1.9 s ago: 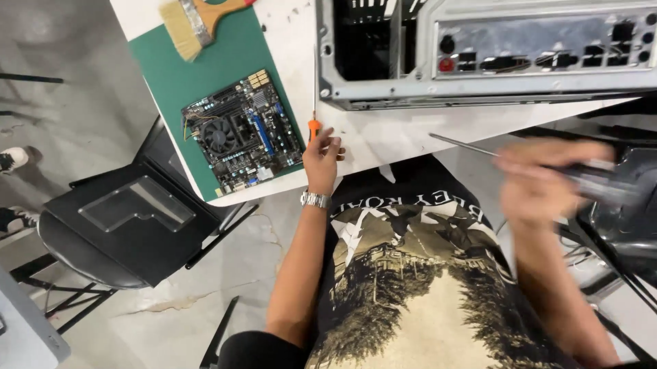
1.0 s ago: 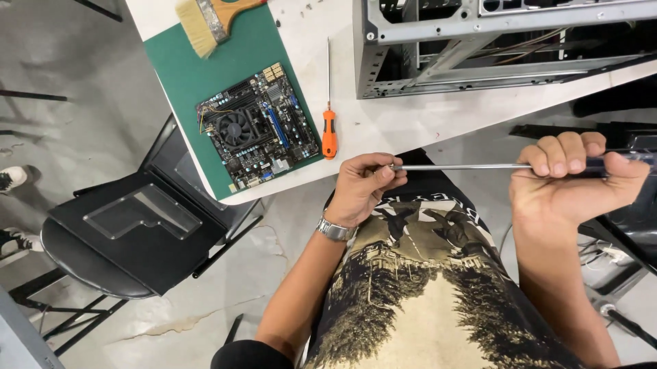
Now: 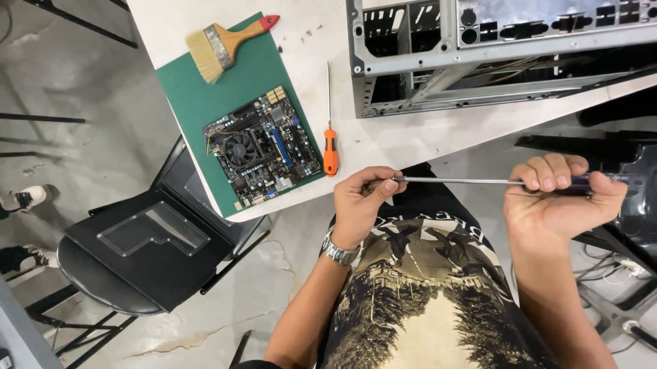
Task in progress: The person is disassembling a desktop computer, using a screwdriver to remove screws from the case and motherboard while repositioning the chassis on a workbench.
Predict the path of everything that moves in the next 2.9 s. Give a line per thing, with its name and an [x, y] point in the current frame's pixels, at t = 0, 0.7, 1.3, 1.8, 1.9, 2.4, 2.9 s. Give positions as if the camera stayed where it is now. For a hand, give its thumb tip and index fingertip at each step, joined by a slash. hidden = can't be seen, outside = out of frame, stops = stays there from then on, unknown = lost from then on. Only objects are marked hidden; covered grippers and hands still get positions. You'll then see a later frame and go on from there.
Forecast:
long screwdriver with clear dark handle: [524, 183] [504, 178] [502, 133] [436, 111] [432, 110] [433, 103] [400, 106]
small metal screw: [396, 178] [406, 195] [402, 123] hidden hidden hidden hidden
left hand: [395, 184]/[395, 175] [406, 199]/[406, 191] [375, 149]/[377, 107] [353, 133]/[381, 92] [354, 132]/[381, 92] [358, 133]/[383, 91] [409, 142]/[385, 100]
right hand: [593, 178]/[580, 175] [554, 168]/[530, 166] [503, 138]/[517, 122] [422, 117]/[429, 102] [418, 117]/[421, 105] [414, 111]/[424, 95] [377, 114]/[406, 106]

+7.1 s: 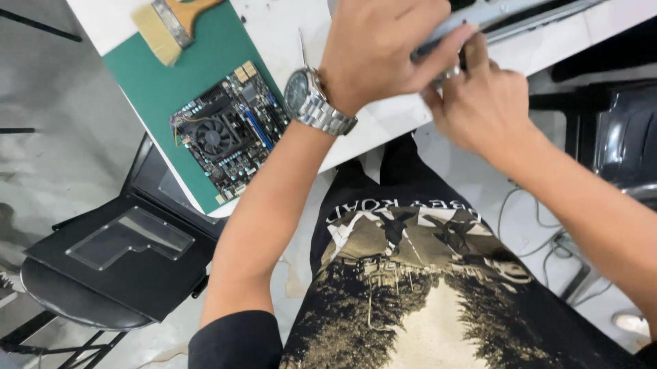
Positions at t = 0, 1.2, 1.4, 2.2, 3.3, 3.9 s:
long screwdriver with clear dark handle: [443, 76] hidden hidden hidden [412, 84] [407, 76]
open metal computer case: [493, 14] outside outside outside [484, 9] [484, 9]
left hand: [469, 30]/[425, 37] [468, 25]/[421, 32] [466, 25]/[423, 33] [461, 27]/[419, 33] [341, 114]/[340, 100] [336, 128]/[344, 125]
right hand: [424, 83]/[448, 65] [420, 82]/[434, 57] [436, 82]/[432, 69] [407, 67]/[449, 53] [410, 87]/[430, 58] [418, 80]/[427, 55]

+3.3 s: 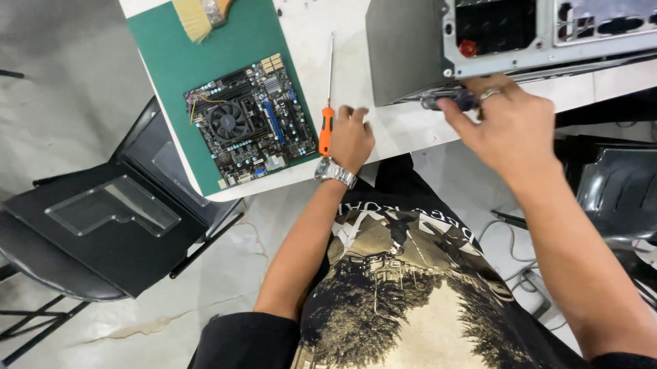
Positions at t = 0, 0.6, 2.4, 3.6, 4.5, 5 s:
long screwdriver with clear dark handle: [443, 98] [440, 91] [433, 98] [431, 81] hidden hidden
open metal computer case: [513, 43] [513, 43] outside outside outside outside
left hand: [362, 116]/[363, 103] [350, 129]/[357, 128] outside outside outside outside
right hand: [442, 100]/[464, 78] [449, 96]/[462, 75] [437, 107]/[437, 87] [431, 91]/[436, 77] [410, 78]/[424, 56] [411, 85]/[424, 51]

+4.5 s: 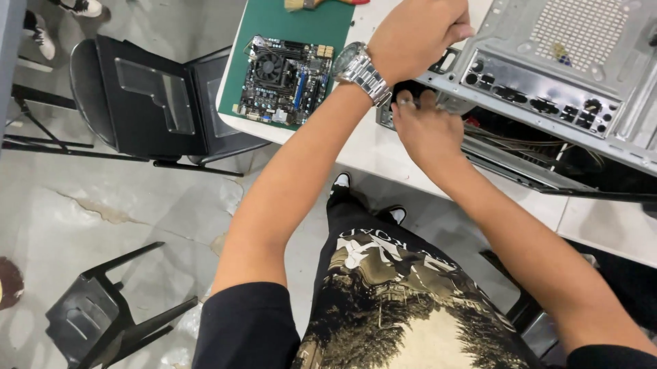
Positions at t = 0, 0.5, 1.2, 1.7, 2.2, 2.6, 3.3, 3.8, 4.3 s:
long screwdriver with clear dark handle: hidden hidden [428, 160] [508, 262] [519, 278] [526, 280] [547, 271] [563, 212] [522, 177]
open metal computer case: [544, 92] [548, 100] [443, 122] stops
small metal screw: hidden hidden hidden [416, 186] [427, 195] [430, 198] [441, 191] hidden hidden
left hand: [473, 29]/[458, 29] [469, 30]/[451, 36] [331, 43]/[342, 62] [413, 187]/[418, 193] [423, 191]/[427, 198] [430, 193]/[434, 199] [442, 189]/[442, 188] [472, 154]/[501, 125] [455, 136]/[469, 139]
right hand: [395, 106]/[412, 96] [396, 116]/[417, 96] [434, 175]/[447, 155] [549, 285]/[550, 286] [565, 306]/[563, 309] [573, 308]/[573, 311] [587, 300]/[627, 306] [568, 221]/[615, 229] [517, 179]/[544, 176]

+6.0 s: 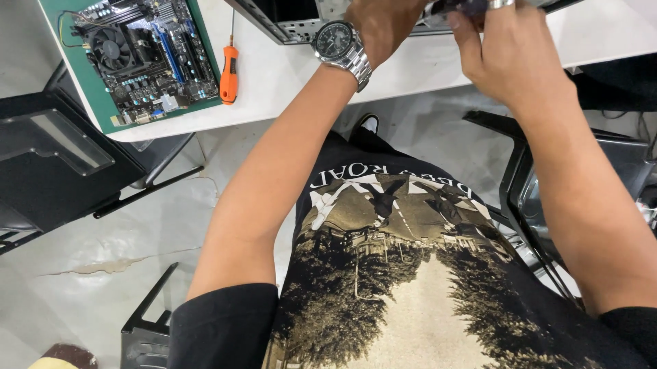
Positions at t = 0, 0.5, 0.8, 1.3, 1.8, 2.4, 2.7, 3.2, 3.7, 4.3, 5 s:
long screwdriver with clear dark handle: [460, 9] [454, 13] [453, 11] [451, 8] [478, 1] [479, 12] [479, 10] [468, 8] [479, 4] [480, 1] [461, 3]
right hand: [461, 20]/outside [423, 21]/[466, 6] unknown

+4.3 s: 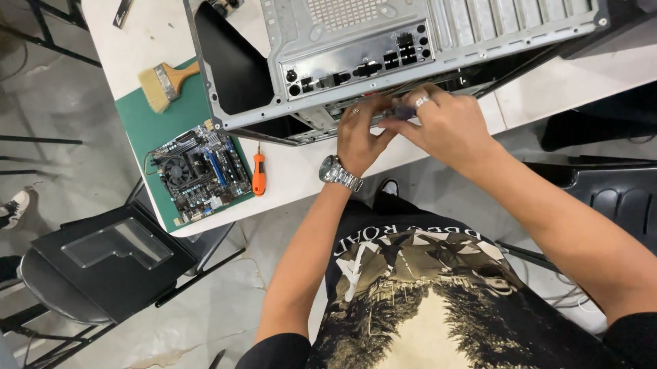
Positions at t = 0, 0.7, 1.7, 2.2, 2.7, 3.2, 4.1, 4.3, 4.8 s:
long screwdriver with clear dark handle: [400, 111] [387, 114] [391, 116] [390, 117] [413, 117] [396, 134] hidden hidden [400, 135]
open metal computer case: [380, 62] [380, 62] [380, 62] [380, 62] [374, 58] [348, 50] [378, 75] [387, 62] [394, 47]
left hand: [397, 120]/[390, 96] [392, 126]/[392, 95] [385, 124]/[389, 103] [396, 119]/[392, 99] [411, 122]/[409, 104] [409, 140]/[421, 102] [258, 85]/[261, 91] [258, 81]/[256, 84] [235, 108]/[236, 109]
right hand: [385, 124]/[412, 103] [419, 124]/[386, 109] [407, 128]/[375, 108] [402, 116]/[387, 98] [434, 127]/[424, 98] [401, 131]/[393, 117] [415, 148]/[413, 130] [408, 150]/[405, 124] [400, 148]/[407, 121]

